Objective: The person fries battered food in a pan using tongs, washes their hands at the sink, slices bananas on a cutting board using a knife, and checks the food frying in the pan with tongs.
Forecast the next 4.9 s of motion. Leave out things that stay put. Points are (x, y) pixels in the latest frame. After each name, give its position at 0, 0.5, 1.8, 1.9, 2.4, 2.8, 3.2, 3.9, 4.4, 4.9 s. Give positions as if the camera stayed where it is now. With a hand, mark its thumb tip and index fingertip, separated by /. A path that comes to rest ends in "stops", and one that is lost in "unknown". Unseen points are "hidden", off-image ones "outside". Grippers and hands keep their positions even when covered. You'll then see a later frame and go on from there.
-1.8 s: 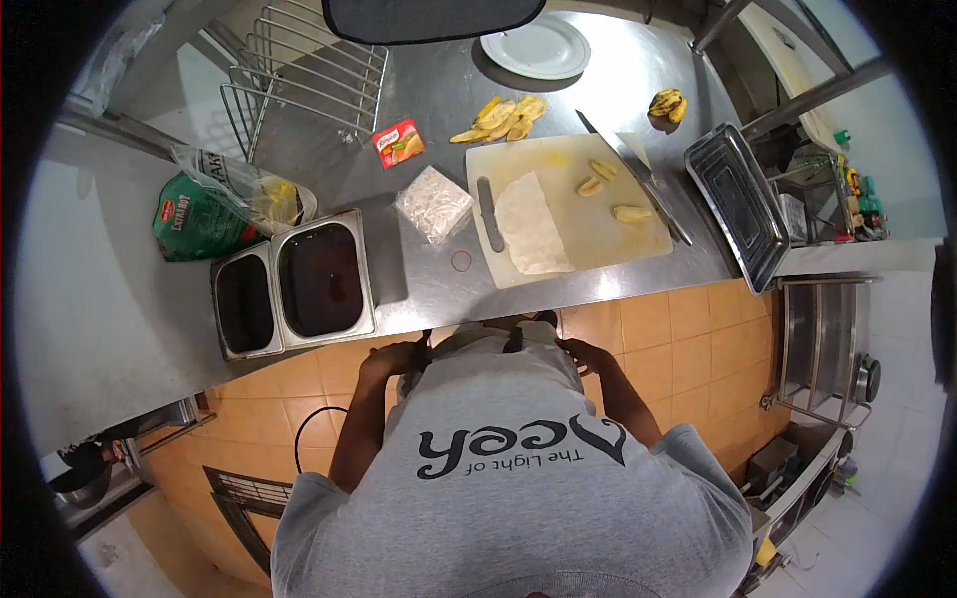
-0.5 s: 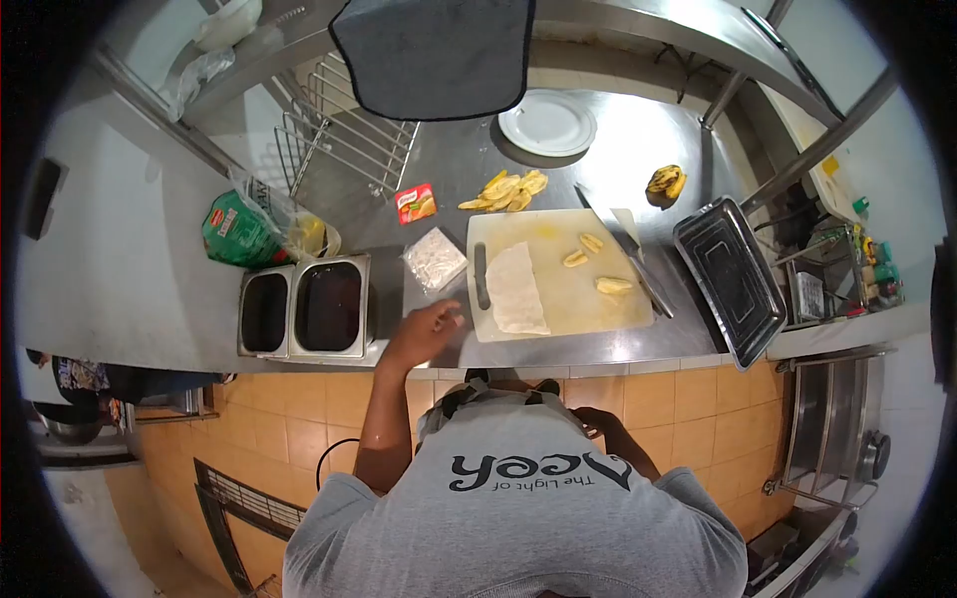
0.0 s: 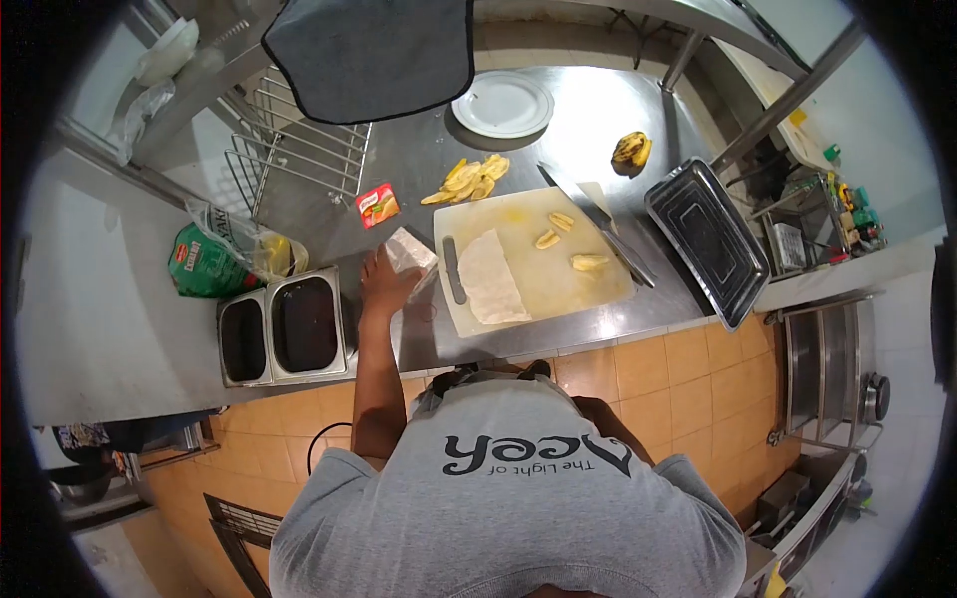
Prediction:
large steel kitchen knife: (598, 220) (598, 220) (592, 226) (590, 226) (600, 229) (608, 276) (626, 310) (582, 309) (577, 301) (575, 296)
short peeled banana piece: (547, 239) (547, 239) (547, 239) (547, 239) (547, 239) (548, 246) (541, 258) stops
left hand: (419, 272)/(380, 242) (498, 244)/(492, 214) (538, 256)/(532, 224) (520, 255)/(510, 226) (538, 261)/(533, 232) (543, 258)/(543, 233) (539, 269)/(537, 247) (540, 267)/(539, 256) stops
right hand: (572, 397)/(566, 399) (565, 398)/(562, 393) (631, 276)/(636, 246) (630, 278)/(636, 247) (631, 281)/(636, 262) (625, 346)/(621, 337) (618, 367)/(630, 350) (613, 368)/(617, 326) (606, 366)/(609, 321) (609, 360)/(611, 319)

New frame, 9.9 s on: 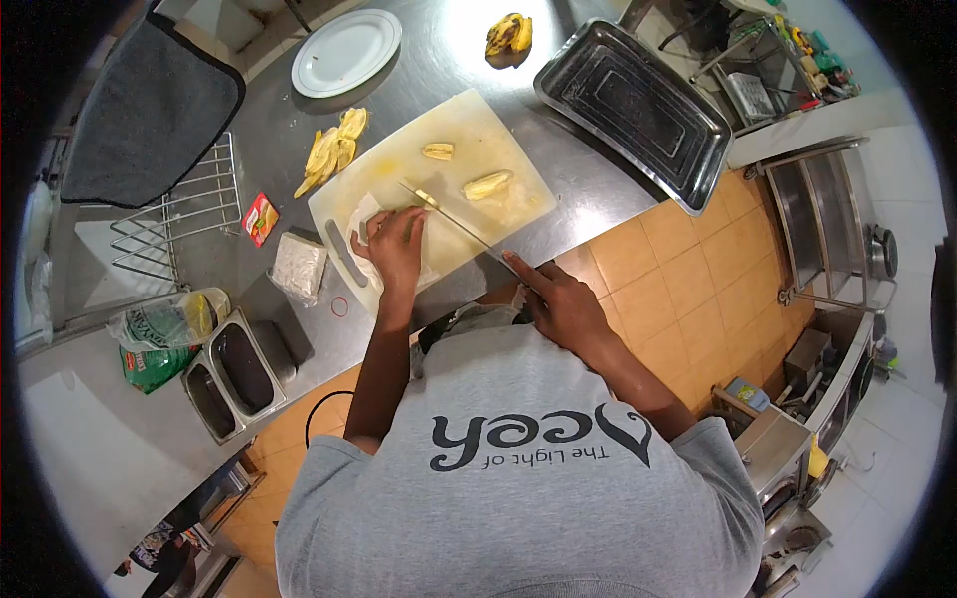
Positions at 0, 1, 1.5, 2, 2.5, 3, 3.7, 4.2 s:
large steel kitchen knife: (468, 232) (484, 221) (480, 229) (490, 219) (488, 230) (542, 190) (552, 214) (559, 218)
left hand: (422, 221)/(419, 211) (435, 215)/(429, 203) (430, 215)/(427, 208) (419, 227)/(411, 213) (430, 225)/(430, 205) (420, 214)/(417, 191) (503, 188)/(503, 172) (501, 189)/(502, 172)
right hand: (529, 299)/(510, 249) (542, 285)/(527, 239) (536, 284)/(516, 242) (549, 281)/(535, 241) (549, 282)/(530, 250) (584, 263)/(580, 221) (593, 288)/(588, 245) (600, 292)/(592, 244)

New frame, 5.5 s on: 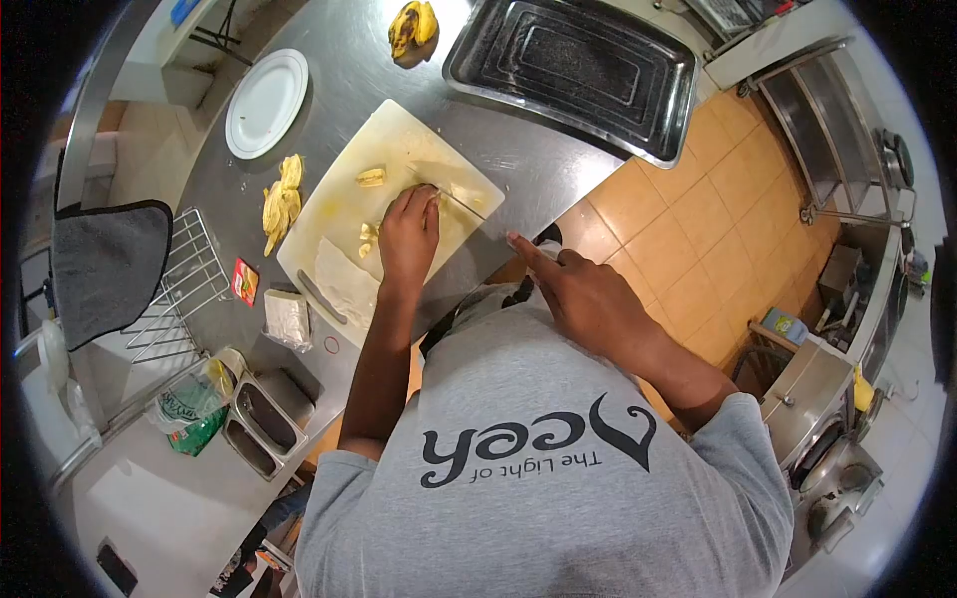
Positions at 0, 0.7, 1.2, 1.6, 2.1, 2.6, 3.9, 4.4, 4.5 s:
large steel kitchen knife: (486, 220) (471, 200) (478, 219) (461, 205) (466, 213) (458, 209) (473, 212) (467, 220) (466, 222)
left hand: (432, 203)/(432, 188) (431, 203)/(429, 188) (429, 205)/(425, 190) (428, 205)/(424, 190) (427, 206)/(422, 193) (427, 207)/(423, 193) (419, 212)/(413, 195) stops
right hand: (546, 285)/(519, 233) (528, 262)/(504, 212) (537, 275)/(509, 229) (517, 261)/(494, 219) (529, 269)/(506, 223) (525, 264)/(494, 222) (540, 268)/(517, 225) (540, 280)/(514, 236) (539, 282)/(513, 236)

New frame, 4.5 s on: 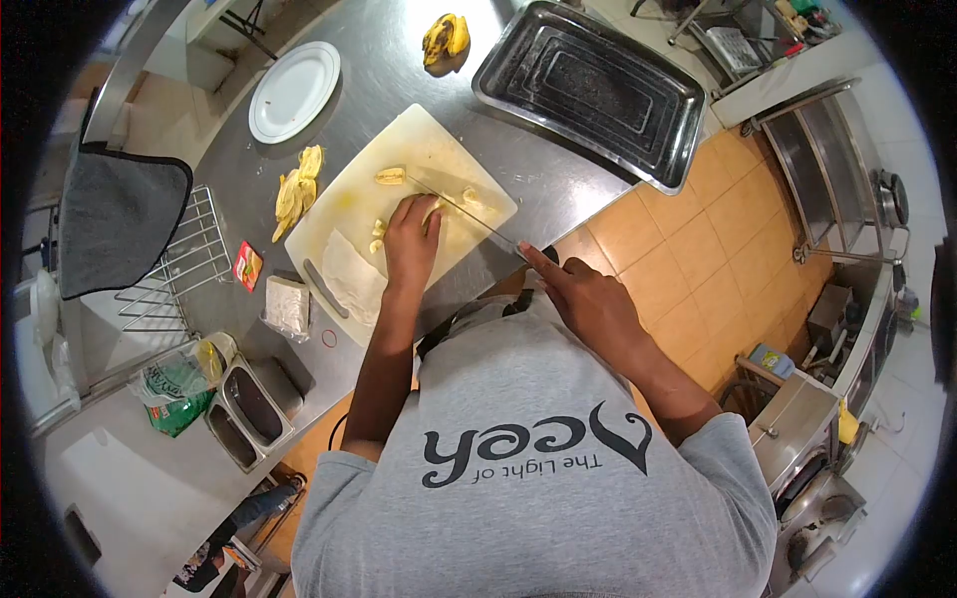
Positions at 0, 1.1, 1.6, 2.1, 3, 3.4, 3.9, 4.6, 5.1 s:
large steel kitchen knife: (484, 224) (500, 235) (495, 241) (486, 233) (496, 247) (487, 243) (495, 233) (490, 244) (495, 244)
right hand: (548, 288)/(528, 241) (568, 297)/(547, 253) (559, 301)/(536, 252) (545, 291)/(522, 249) (554, 307)/(536, 263) (543, 299)/(524, 256) (555, 293)/(539, 252) (549, 305)/(530, 264) (557, 303)/(540, 261)

